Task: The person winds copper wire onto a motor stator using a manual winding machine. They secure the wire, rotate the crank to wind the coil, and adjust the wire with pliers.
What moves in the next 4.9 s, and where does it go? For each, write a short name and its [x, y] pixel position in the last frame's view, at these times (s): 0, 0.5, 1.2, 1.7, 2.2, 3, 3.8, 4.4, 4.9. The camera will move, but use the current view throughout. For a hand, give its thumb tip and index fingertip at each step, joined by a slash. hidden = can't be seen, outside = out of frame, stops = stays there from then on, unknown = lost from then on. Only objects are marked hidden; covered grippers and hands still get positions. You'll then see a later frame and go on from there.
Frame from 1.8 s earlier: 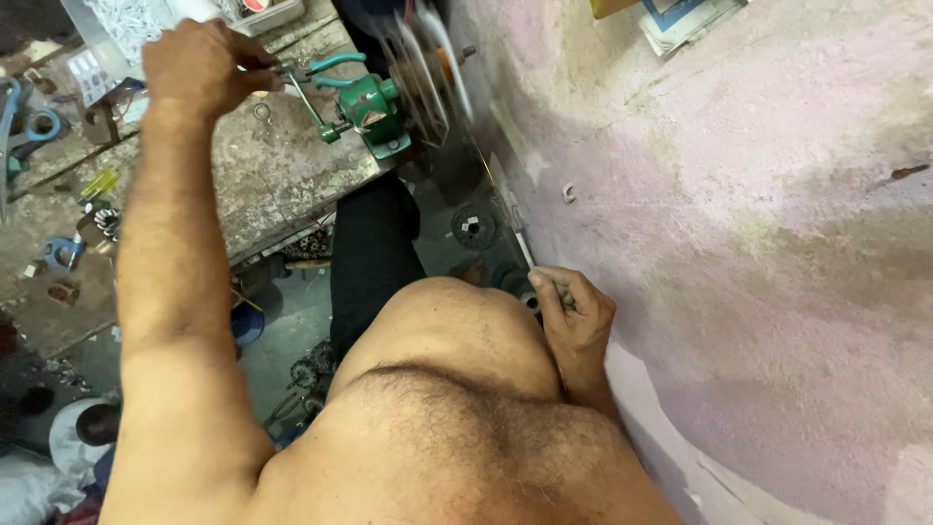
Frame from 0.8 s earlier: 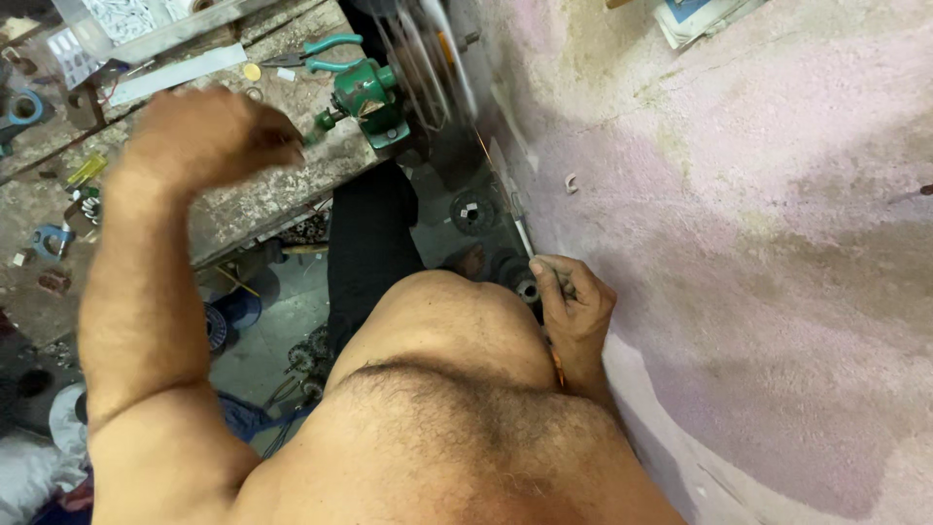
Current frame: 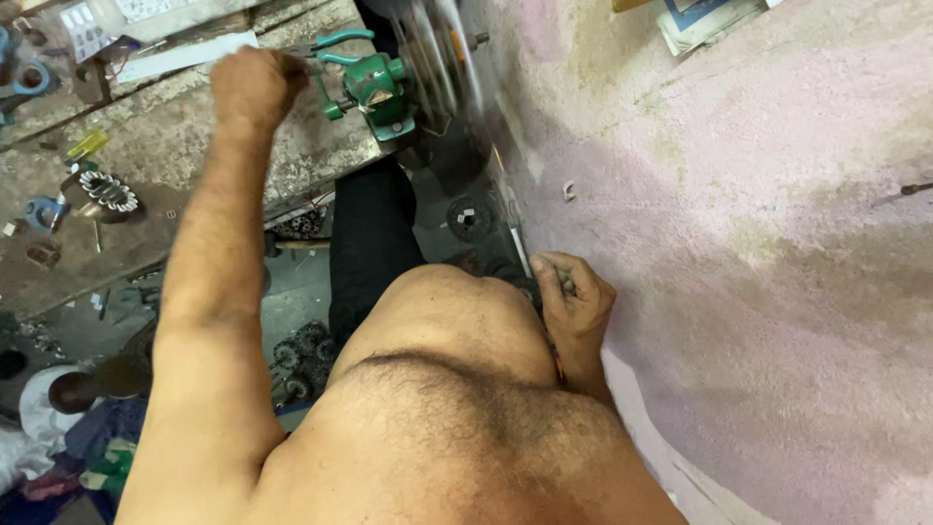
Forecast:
green crank handle of the winding machine: [319, 82] [305, 70] [319, 106] [311, 79] [303, 68] [341, 137] [308, 93] [303, 75] [311, 101]
thin copper wire: [499, 163] [497, 163] [495, 160] [489, 153] stops
left hand: [308, 84]/[297, 81] [284, 51]/[275, 32] [312, 105]/[301, 100] [300, 72]/[286, 60] [275, 58]/[269, 43] [339, 162]/[321, 156] [277, 106]/[271, 89] [262, 72]/[263, 56] [276, 117]/[272, 100]

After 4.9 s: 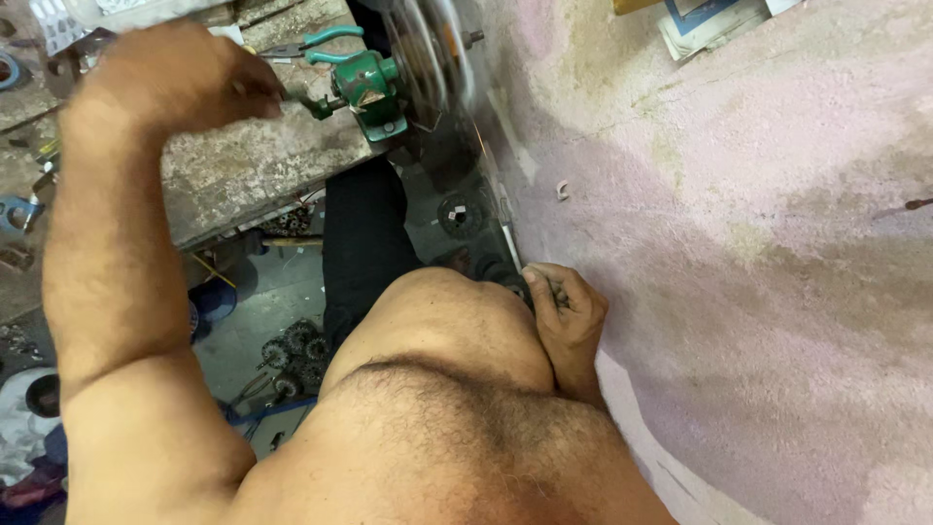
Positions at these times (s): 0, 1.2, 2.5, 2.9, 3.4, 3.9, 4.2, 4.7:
green crank handle of the winding machine: [300, 99] [291, 70] [311, 106] [292, 72] [299, 89] [309, 115] [314, 109] [302, 74]
left hand: [263, 115]/[259, 98] [255, 61]/[248, 39] [315, 105]/[287, 101] [256, 71]/[245, 46] [256, 99]/[251, 81] [280, 146]/[274, 131] [320, 106]/[294, 107] [284, 70]/[272, 46]

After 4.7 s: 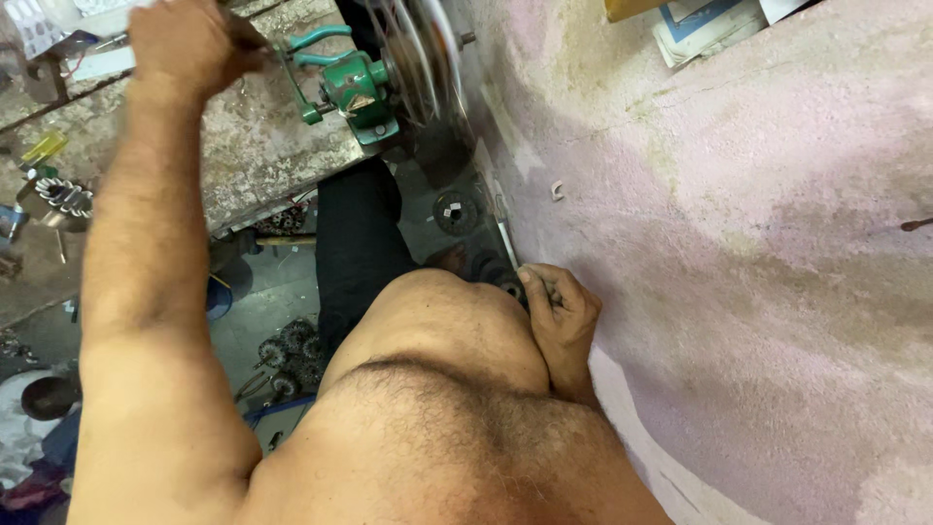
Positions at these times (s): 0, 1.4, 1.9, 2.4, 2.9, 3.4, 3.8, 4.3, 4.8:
green crank handle of the winding machine: [293, 79] [289, 97] [322, 151] [320, 133] [301, 86] [287, 75] [317, 150] [318, 125] [327, 133]
thin copper wire: [475, 143] [480, 160] [482, 165] [484, 164] [485, 163] [481, 165] [479, 164] [478, 175] [480, 191]
left hand: [274, 75]/[261, 51] [251, 107]/[228, 81] [322, 204]/[308, 187] [318, 145]/[296, 138] [291, 84]/[271, 82] [256, 65]/[239, 46] [295, 193]/[283, 175] [310, 138]/[303, 143] [313, 159]/[314, 163]
right hand: [525, 271]/[531, 265] [523, 277]/[529, 271] [523, 273]/[529, 268] [526, 274]/[531, 268] [528, 271]/[534, 266] [521, 273]/[528, 268] [521, 273]/[527, 267] [512, 265]/[516, 262] [518, 298]/[522, 295]

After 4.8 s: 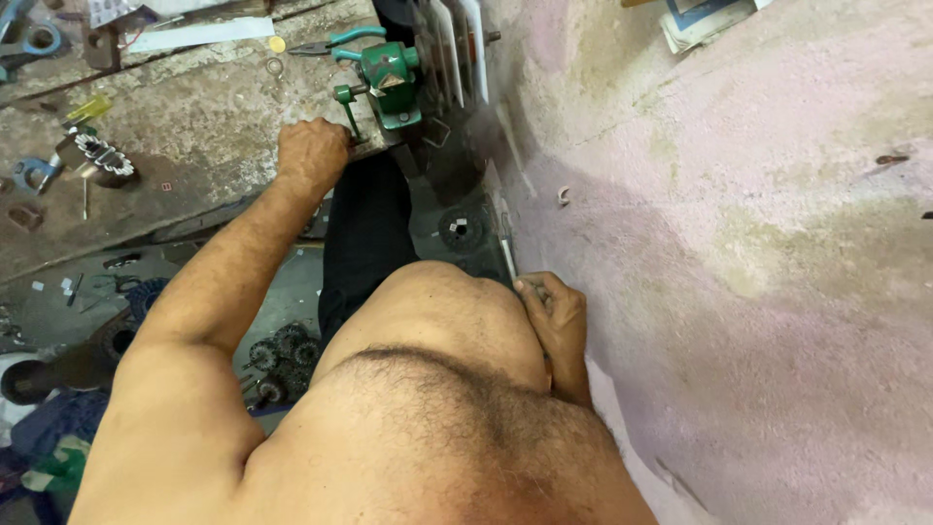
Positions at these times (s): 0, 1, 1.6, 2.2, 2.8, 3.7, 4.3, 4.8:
green crank handle of the winding machine: [351, 118] [327, 89] [352, 122] [335, 74] [346, 106] hidden hidden hidden
thin copper wire: [491, 175] [496, 170] [494, 164] [487, 150] [480, 141] [482, 119] [462, 141] [475, 138]
left hand: [335, 140]/[336, 146] [311, 105]/[294, 88] [340, 138]/[332, 139] [318, 65]/[304, 56] [343, 125]/[332, 124] [417, 14]/[410, 15] [433, 42]/[459, 41] [426, 39]/[458, 38]
right hand: [520, 280]/[524, 278] [526, 264]/[531, 262] [521, 256]/[525, 255] [510, 220]/[516, 218] [493, 193]/[497, 192] [507, 263]/[507, 248] [466, 248]/[462, 234] [488, 251]/[486, 236]

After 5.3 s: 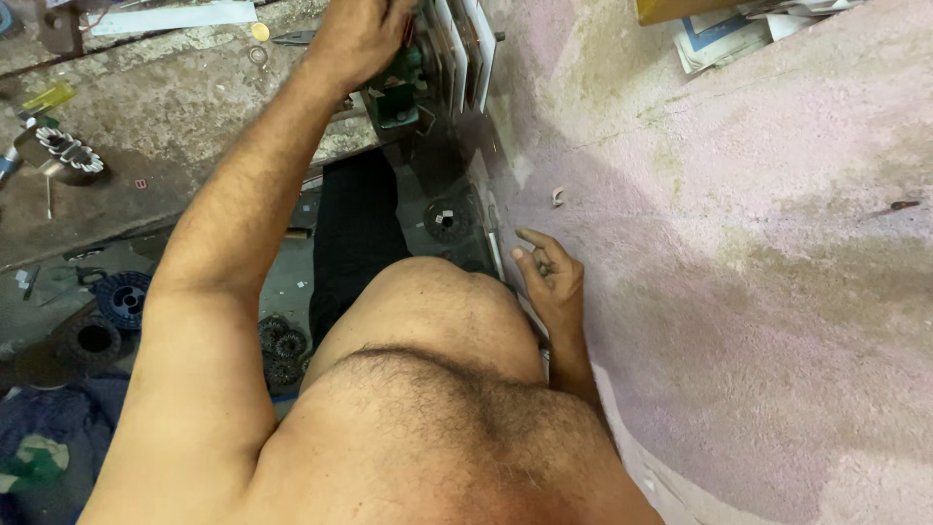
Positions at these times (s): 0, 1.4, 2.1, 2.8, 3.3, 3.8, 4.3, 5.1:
green crank handle of the winding machine: hidden [321, 55] [323, 62] [331, 90] [325, 79] [317, 63] [332, 111] hidden
right hand: [517, 250]/[522, 230] [524, 254]/[527, 252] [521, 257]/[524, 255] [516, 257]/[519, 257] stops

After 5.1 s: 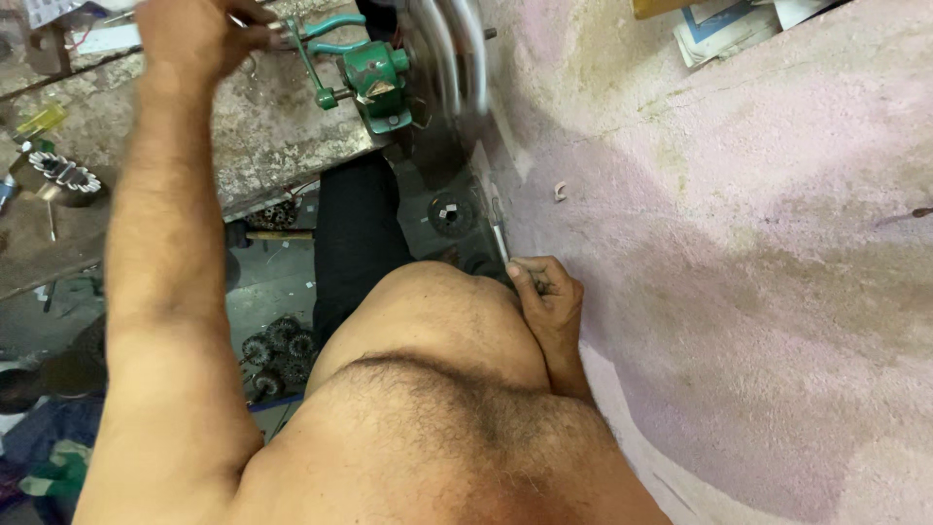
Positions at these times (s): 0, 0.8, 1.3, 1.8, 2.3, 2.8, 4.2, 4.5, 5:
green crank handle of the winding machine: hidden [337, 136] [335, 125] [322, 100] [316, 87] [310, 70] [331, 136] [317, 70] [306, 64]

